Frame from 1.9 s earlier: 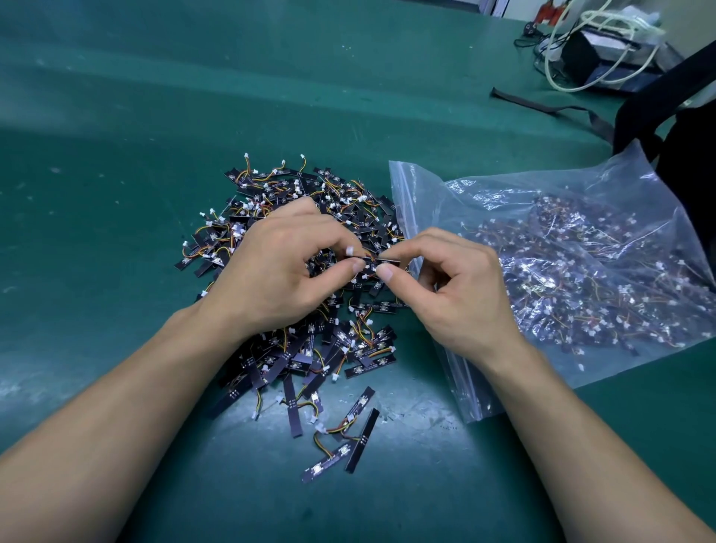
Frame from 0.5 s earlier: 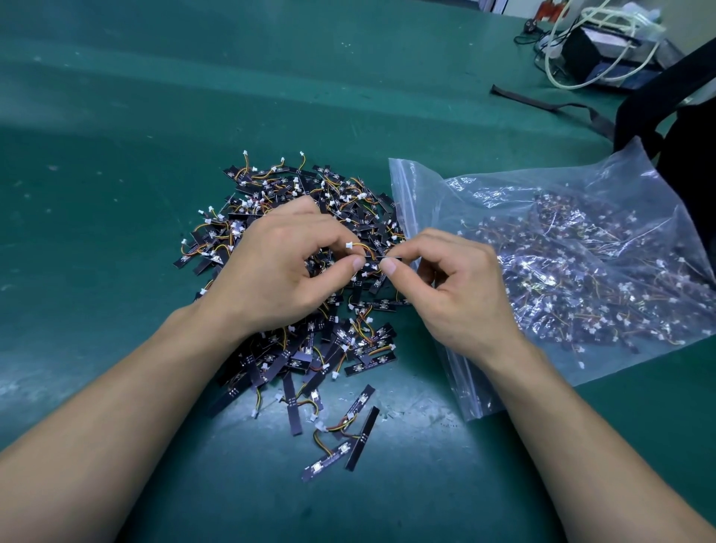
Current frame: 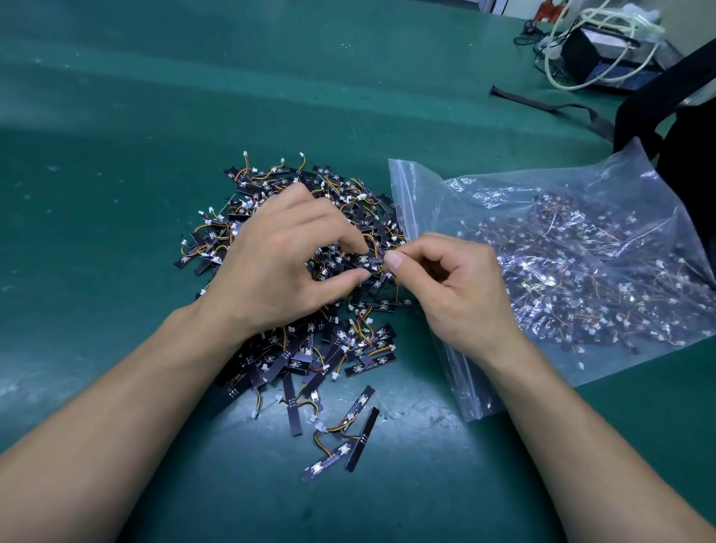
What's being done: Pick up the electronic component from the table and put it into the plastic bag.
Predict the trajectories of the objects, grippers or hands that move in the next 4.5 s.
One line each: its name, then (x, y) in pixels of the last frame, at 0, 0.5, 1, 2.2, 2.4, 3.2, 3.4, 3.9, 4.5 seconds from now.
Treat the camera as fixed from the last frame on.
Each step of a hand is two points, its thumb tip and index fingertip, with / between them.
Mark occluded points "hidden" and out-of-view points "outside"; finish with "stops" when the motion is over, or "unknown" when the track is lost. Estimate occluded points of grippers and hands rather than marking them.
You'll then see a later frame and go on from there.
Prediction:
clear plastic zip bag: (554, 273) (554, 273) (554, 273) (554, 273) (554, 273) (575, 274) (586, 275) (580, 275) (553, 271)
black LED circuit strip with wire: (376, 260) (374, 258) (374, 260) (372, 261) (373, 258) (401, 258) (450, 267) hidden hidden
left hand: (367, 262)/(354, 248) (359, 254)/(351, 255) (364, 258)/(355, 255) (363, 259)/(354, 256) (358, 254)/(351, 257) (395, 251)/(375, 257) (451, 255)/(432, 262) (440, 244)/(406, 254) (338, 229)/(319, 244)
right hand: (389, 253)/(385, 268) (380, 261)/(384, 249) (387, 260)/(386, 256) (384, 257)/(388, 264) (387, 255)/(390, 258) (468, 226)/(464, 199) (478, 223)/(479, 194) (455, 234)/(462, 199) (385, 285)/(389, 273)

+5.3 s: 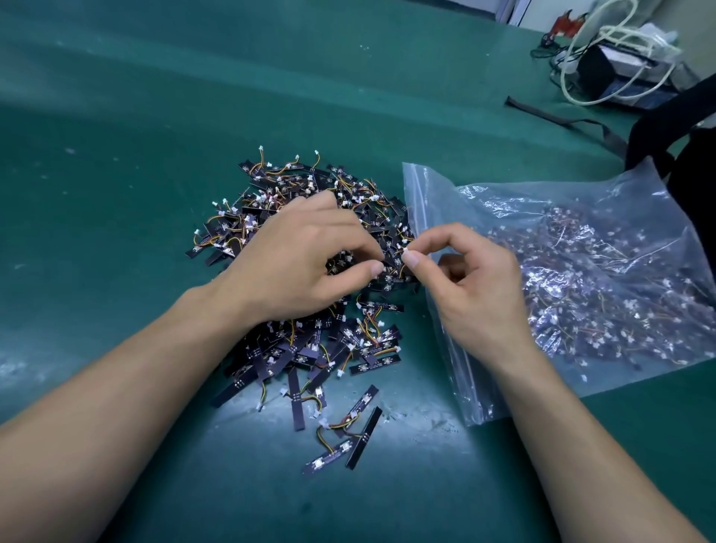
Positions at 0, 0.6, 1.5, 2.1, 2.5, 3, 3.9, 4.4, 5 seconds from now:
black LED circuit strip with wire: (393, 260) (387, 265) (389, 261) (385, 274) (385, 271) (385, 269) (387, 260) stops
left hand: (384, 262)/(378, 257) (374, 253)/(366, 260) (379, 250)/(372, 253) (389, 255)/(355, 271) (385, 273)/(370, 270) (375, 263)/(369, 265) (375, 253)/(365, 260) stops
right hand: (406, 255)/(411, 257) (391, 274)/(398, 248) (398, 264)/(397, 254) (390, 278)/(390, 279) (396, 272)/(397, 275) (395, 271)/(393, 271) (397, 268)/(394, 259) (397, 270)/(394, 266) (398, 264)/(397, 268)

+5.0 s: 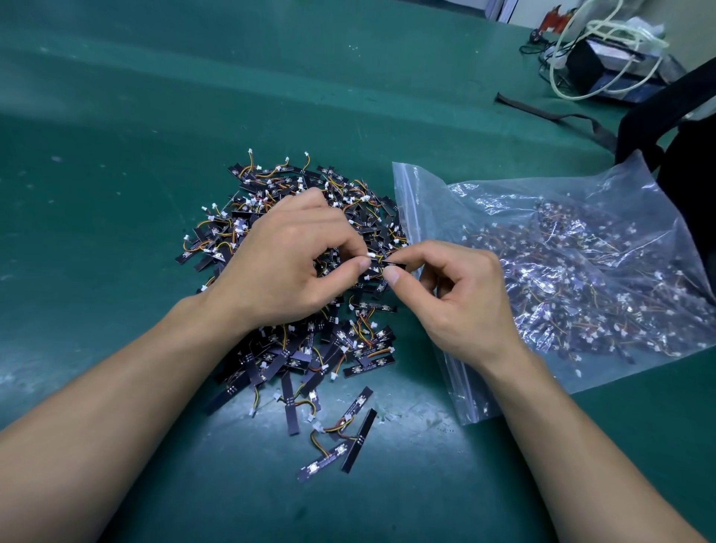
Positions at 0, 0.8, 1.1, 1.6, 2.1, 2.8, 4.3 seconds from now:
clear plastic zip bag: (555, 280) (555, 280) (555, 280) (555, 280) (555, 280) (555, 280) (583, 284)
black LED circuit strip with wire: (378, 263) (378, 263) (379, 262) (379, 262) (380, 262) (381, 262) (429, 257)
left hand: (366, 255)/(356, 261) (367, 258)/(357, 262) (366, 253)/(356, 259) (366, 253)/(356, 259) (368, 256)/(357, 262) (367, 254)/(356, 261) (424, 244)/(415, 248)
right hand: (389, 265)/(388, 269) (391, 264)/(390, 270) (391, 265)/(388, 267) (392, 266)/(389, 265) (394, 264)/(392, 269) (391, 266)/(389, 263) (470, 233)/(461, 212)

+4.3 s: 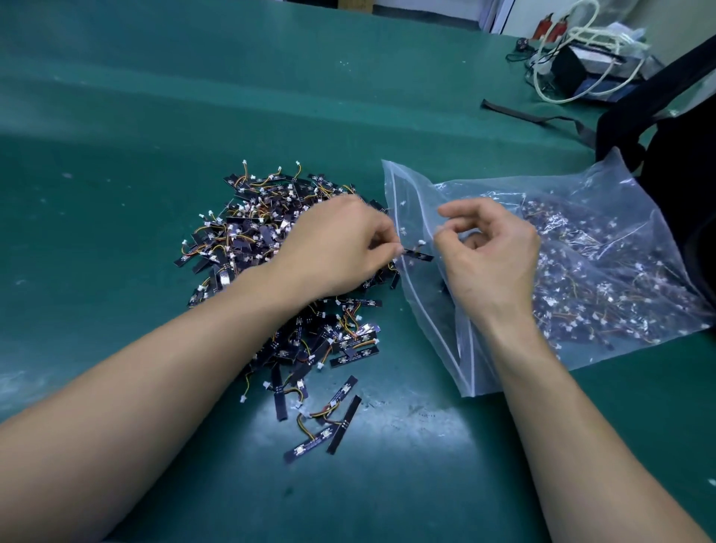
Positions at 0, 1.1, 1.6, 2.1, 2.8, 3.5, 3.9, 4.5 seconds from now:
clear plastic zip bag: (548, 271) (528, 266) stops
black LED circuit strip with wire: hidden hidden hidden (319, 183) (371, 250) stops
left hand: (404, 240)/(397, 245) (335, 232)/(336, 217) (329, 208)/(326, 210) (306, 180)/(304, 180) (362, 242)/(355, 226) (367, 249)/(355, 240) (362, 241)/(349, 240) (363, 254)/(360, 247)
right hand: (446, 229)/(437, 209) (395, 257)/(401, 250) (396, 254)/(402, 248) (394, 253)/(401, 250) (377, 256)/(378, 247) (383, 249)/(383, 245) (384, 249)/(379, 247) (384, 252)/(381, 254)

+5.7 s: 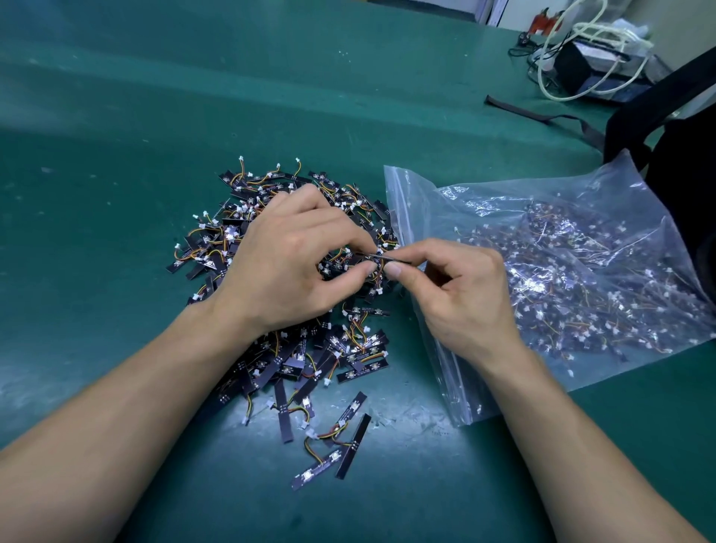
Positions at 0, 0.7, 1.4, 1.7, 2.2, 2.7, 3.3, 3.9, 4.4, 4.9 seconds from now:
clear plastic zip bag: (547, 280) (547, 280) (547, 280) (547, 280) (547, 280) (547, 280) (547, 280) (547, 280) (559, 282) (586, 282)
black LED circuit strip with wire: (378, 259) (379, 260) (379, 262) (379, 261) (378, 261) (379, 262) (379, 262) (375, 258) (363, 243) hidden
left hand: (370, 258)/(366, 250) (376, 266)/(365, 253) (367, 254)/(362, 254) (370, 258)/(365, 253) (370, 256)/(364, 253) (368, 256)/(362, 254) (367, 257)/(364, 257) (358, 249)/(350, 254) (352, 237)/(341, 246) (446, 252)/(431, 270)
right hand: (392, 263)/(391, 257) (391, 263)/(387, 258) (384, 269)/(382, 264) (387, 263)/(388, 262) (391, 262)/(391, 259) (388, 266)/(386, 261) (386, 268)/(386, 263) (390, 260)/(388, 254) (424, 258)/(423, 230) (475, 224)/(486, 196)

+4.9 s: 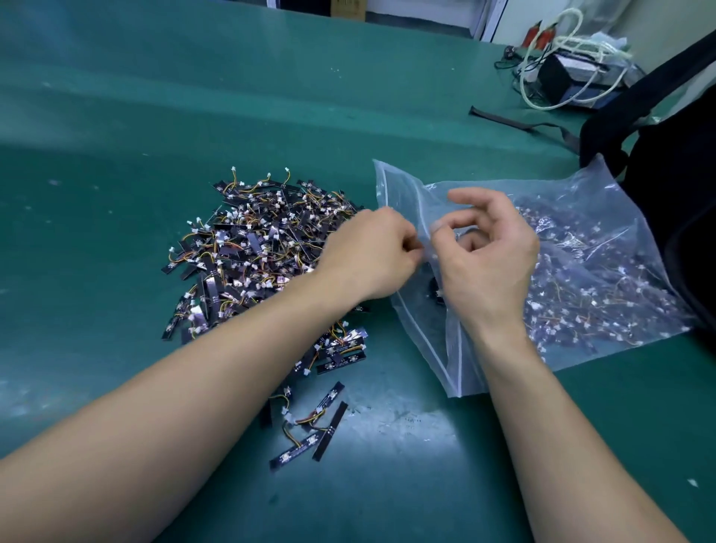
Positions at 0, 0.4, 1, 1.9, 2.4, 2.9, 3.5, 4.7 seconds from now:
clear plastic zip bag: (538, 273) (533, 272) (513, 271) stops
black LED circuit strip with wire: hidden hidden hidden (331, 226) (355, 253) stops
left hand: (421, 251)/(405, 267) (428, 260)/(399, 275) (338, 261)/(331, 257) (322, 212)/(319, 212) (342, 230)/(340, 225) (345, 253)/(339, 253) (343, 251)/(337, 252) (348, 256)/(344, 246)
right hand: (443, 224)/(451, 198) (434, 227)/(445, 199) (386, 266)/(389, 252) (384, 258)/(385, 248) (365, 263)/(365, 268) (367, 258)/(366, 256) (366, 259)/(365, 247) (369, 257)/(369, 252)

